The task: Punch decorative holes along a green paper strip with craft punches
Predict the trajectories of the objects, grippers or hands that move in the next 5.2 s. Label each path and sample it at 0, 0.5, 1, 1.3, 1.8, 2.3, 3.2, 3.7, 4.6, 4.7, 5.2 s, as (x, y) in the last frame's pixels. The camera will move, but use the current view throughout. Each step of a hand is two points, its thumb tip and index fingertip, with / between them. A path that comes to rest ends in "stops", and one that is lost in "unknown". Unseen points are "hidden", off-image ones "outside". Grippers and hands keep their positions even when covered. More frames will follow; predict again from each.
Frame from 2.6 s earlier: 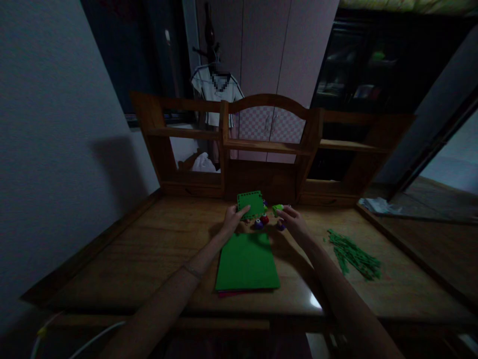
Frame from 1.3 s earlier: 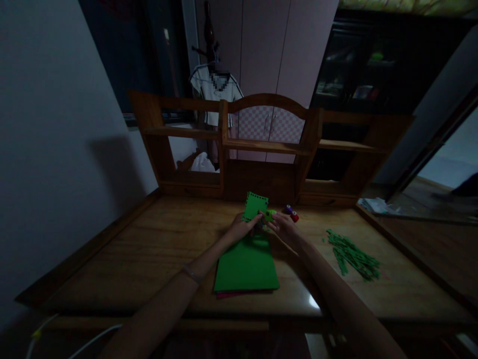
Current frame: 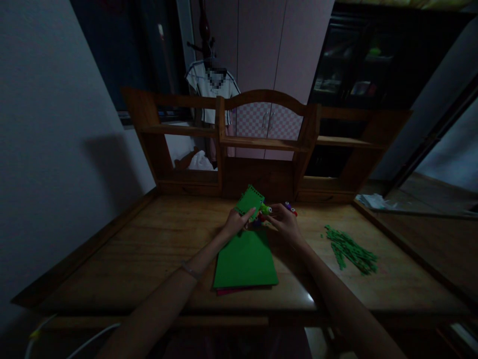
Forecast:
left hand: (254, 210)/(252, 217) (257, 213)/(255, 219) (257, 214)/(254, 219) (257, 214)/(254, 220) (257, 214)/(253, 224) (256, 213)/(251, 228) (256, 212)/(253, 226) (256, 212)/(255, 223) (259, 215)/(261, 212) stops

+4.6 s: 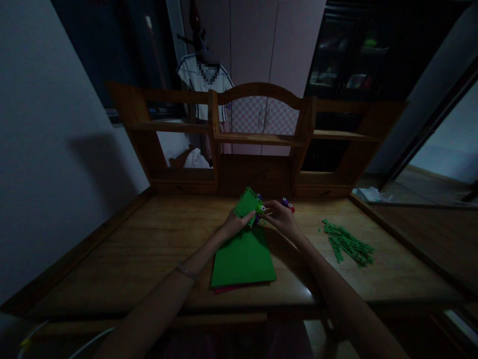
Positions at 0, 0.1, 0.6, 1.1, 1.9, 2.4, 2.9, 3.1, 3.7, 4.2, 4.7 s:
small green paper piece with punched edges: (247, 204) (246, 204) (246, 204) (250, 206) (252, 208) stops
left hand: (256, 212)/(258, 209) (256, 211)/(258, 209) (256, 210)/(259, 206) (256, 213)/(258, 211) (257, 216)/(259, 214) stops

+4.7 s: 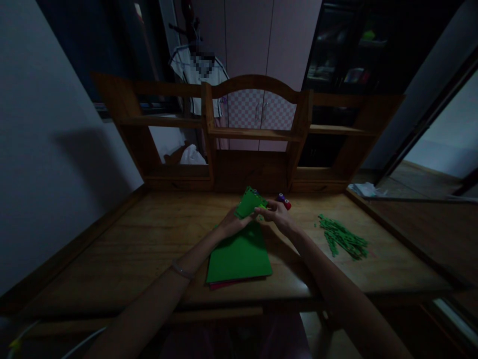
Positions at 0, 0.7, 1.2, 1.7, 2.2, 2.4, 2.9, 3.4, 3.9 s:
left hand: (256, 214)/(259, 210) (251, 206)/(253, 204) (250, 206)/(252, 205) (251, 207)/(254, 205) (251, 209)/(250, 218) stops

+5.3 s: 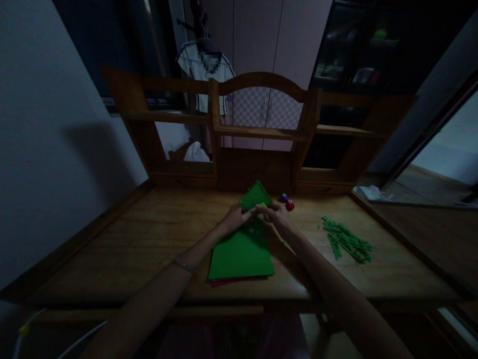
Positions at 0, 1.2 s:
lime green craft punch: (263, 207) (275, 199)
right hand: (261, 207)/(261, 210) (280, 191)/(274, 198)

